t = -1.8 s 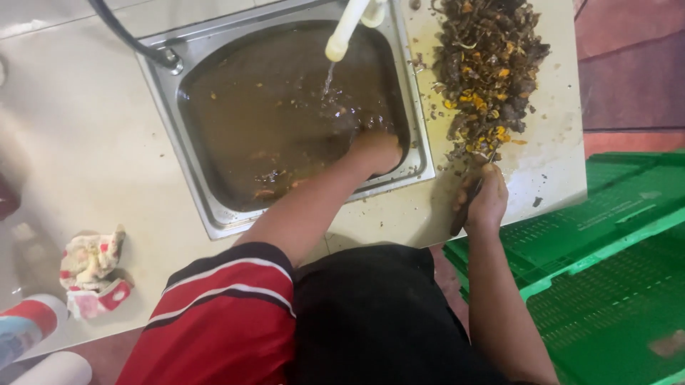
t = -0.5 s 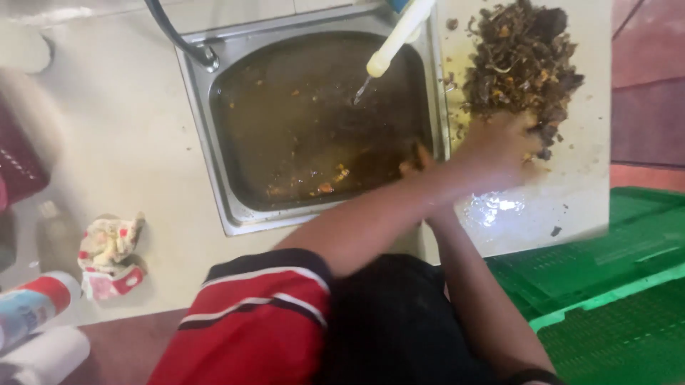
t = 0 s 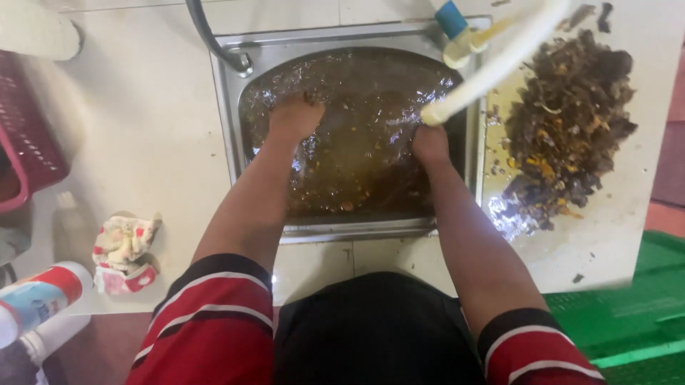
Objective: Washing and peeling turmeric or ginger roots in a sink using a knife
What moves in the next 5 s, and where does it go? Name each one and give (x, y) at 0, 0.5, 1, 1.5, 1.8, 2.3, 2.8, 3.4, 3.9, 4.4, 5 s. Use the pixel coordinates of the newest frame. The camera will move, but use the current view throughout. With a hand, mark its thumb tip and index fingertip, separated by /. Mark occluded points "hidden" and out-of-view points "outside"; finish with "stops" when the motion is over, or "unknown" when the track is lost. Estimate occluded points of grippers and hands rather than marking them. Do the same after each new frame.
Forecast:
small dark-handled knife: hidden hidden hidden (417, 156) (420, 159) (425, 162) (429, 166) (370, 169) (417, 191) (457, 188) (420, 205)
bunch of turmeric roots: hidden (356, 149) (367, 163) (365, 178) (356, 188) (357, 186) (353, 186) (348, 185) (354, 184) (362, 173) (380, 199)
left hand: (321, 107)/(313, 121) (341, 107)/(340, 114) (345, 115)/(357, 114) (357, 136)/(354, 137) (369, 149)/(363, 138) (371, 149)/(367, 144) (362, 142)/(366, 152) (352, 145)/(360, 148) (348, 147)/(362, 148) (345, 139)/(350, 137) (362, 171)/(385, 177)
right hand: (417, 125)/(417, 114) (404, 132)/(403, 124) (410, 151)/(409, 142) (400, 176)/(398, 166) (420, 169)/(438, 173) (383, 193)/(406, 176) (416, 180)/(426, 183) (341, 184)/(366, 181) (394, 202)/(401, 193) (417, 192)/(437, 175) (392, 203)/(400, 193)

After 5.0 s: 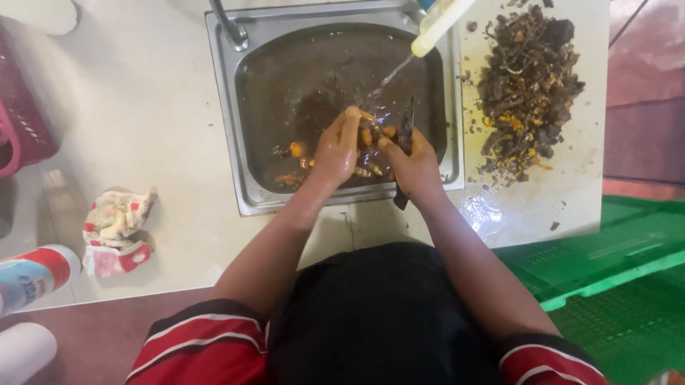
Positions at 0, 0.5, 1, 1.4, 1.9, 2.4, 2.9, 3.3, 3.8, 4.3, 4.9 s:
small dark-handled knife: (406, 144) (410, 173) (417, 157) (426, 155) (421, 156) (413, 156) (414, 162) (460, 176) (452, 167) (419, 164) (492, 184)
bunch of turmeric roots: (369, 141) (394, 152) (393, 152) (390, 161) (382, 172) (376, 167) (388, 171) (389, 163) (391, 156) (392, 162) (362, 148)
left hand: (352, 109)/(372, 123) (373, 104)/(387, 125) (409, 151)/(399, 141) (396, 148)/(398, 143) (395, 152)/(392, 163) (389, 132)/(390, 145) (397, 146)/(398, 147) (400, 139)/(407, 134) (405, 136)/(400, 137) (406, 141)/(402, 143) (359, 133)/(376, 117)
right hand: (381, 143)/(386, 137) (414, 129)/(401, 144) (416, 130)/(406, 140) (406, 145)/(407, 146) (408, 144)/(404, 148) (415, 164)/(406, 129) (407, 167)/(412, 148) (452, 151)/(463, 134) (434, 171)/(437, 131) (420, 174)/(421, 149) (497, 171)/(523, 143)

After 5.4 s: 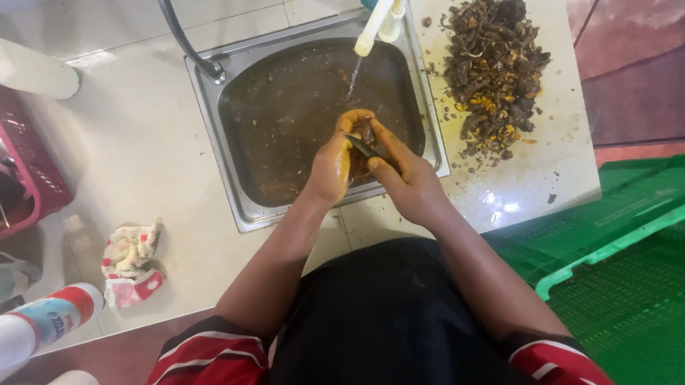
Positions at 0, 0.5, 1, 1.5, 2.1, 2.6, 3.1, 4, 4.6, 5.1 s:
small dark-handled knife: (371, 154) (375, 151) (478, 165) (384, 156) (398, 180) (470, 162) (384, 154) (394, 152) (431, 157) (393, 162)
bunch of turmeric roots: (361, 148) (363, 159) (362, 152) (371, 155) (374, 156) (370, 148) (372, 154) (381, 160) (381, 153) (375, 154)
left hand: (355, 141)/(368, 117) (359, 150)/(360, 141) (357, 137)/(364, 133) (369, 145)/(371, 136) (368, 145)/(371, 142) (367, 131)/(376, 122) (364, 127)/(373, 132) (372, 138)/(381, 141) (375, 129)/(383, 140) (374, 133)/(374, 142)
right hand: (376, 159)/(375, 124) (380, 159)/(375, 134) (476, 132)/(499, 113) (388, 160)/(385, 126) (396, 158)/(385, 135) (469, 132)/(488, 104) (387, 162)/(389, 123) (396, 158)/(389, 134) (419, 154)/(428, 119) (394, 166)/(390, 135)

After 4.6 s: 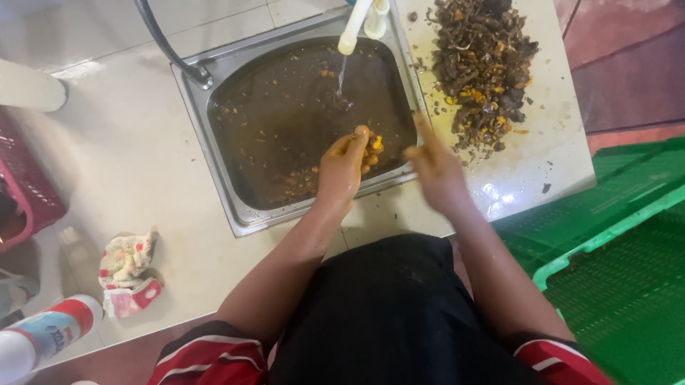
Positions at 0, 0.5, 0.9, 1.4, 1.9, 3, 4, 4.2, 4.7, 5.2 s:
small dark-handled knife: (422, 153) (384, 160) (428, 166) (432, 164) (436, 171) (429, 161) (393, 153) (391, 156) (382, 155) (390, 167)
bunch of turmeric roots: hidden hidden hidden hidden (322, 179) (347, 161) (351, 150) (360, 159) (367, 152) (369, 152)
left hand: (364, 127)/(374, 138) (363, 131)/(365, 140) (356, 130)/(366, 139) (283, 139)/(270, 137) (298, 146)/(299, 152) (353, 126)/(351, 144) (345, 127)/(345, 130) (360, 138)/(367, 143) (364, 146)/(367, 136) (365, 150)/(368, 139)
right hand: (409, 150)/(417, 115) (385, 163)/(379, 133) (427, 149)/(438, 112) (434, 149)/(438, 130) (443, 148)/(445, 131) (411, 148)/(416, 137) (371, 146)/(368, 138) (368, 146)/(366, 131) (390, 160)/(378, 135) (390, 160)/(381, 137)

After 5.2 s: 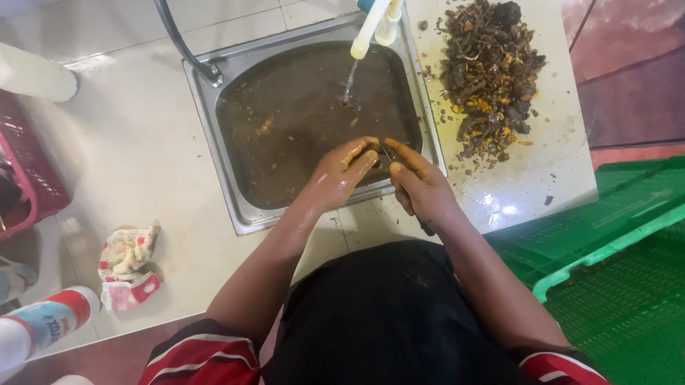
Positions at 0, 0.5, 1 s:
small dark-handled knife: (397, 173) (406, 190) (477, 185)
bunch of turmeric roots: (377, 158) (380, 172) hidden
left hand: (373, 156)/(377, 145) (381, 165)/(385, 161) (345, 168)/(317, 154)
right hand: (398, 167)/(390, 143) (386, 171)/(389, 156) (478, 143)/(504, 125)

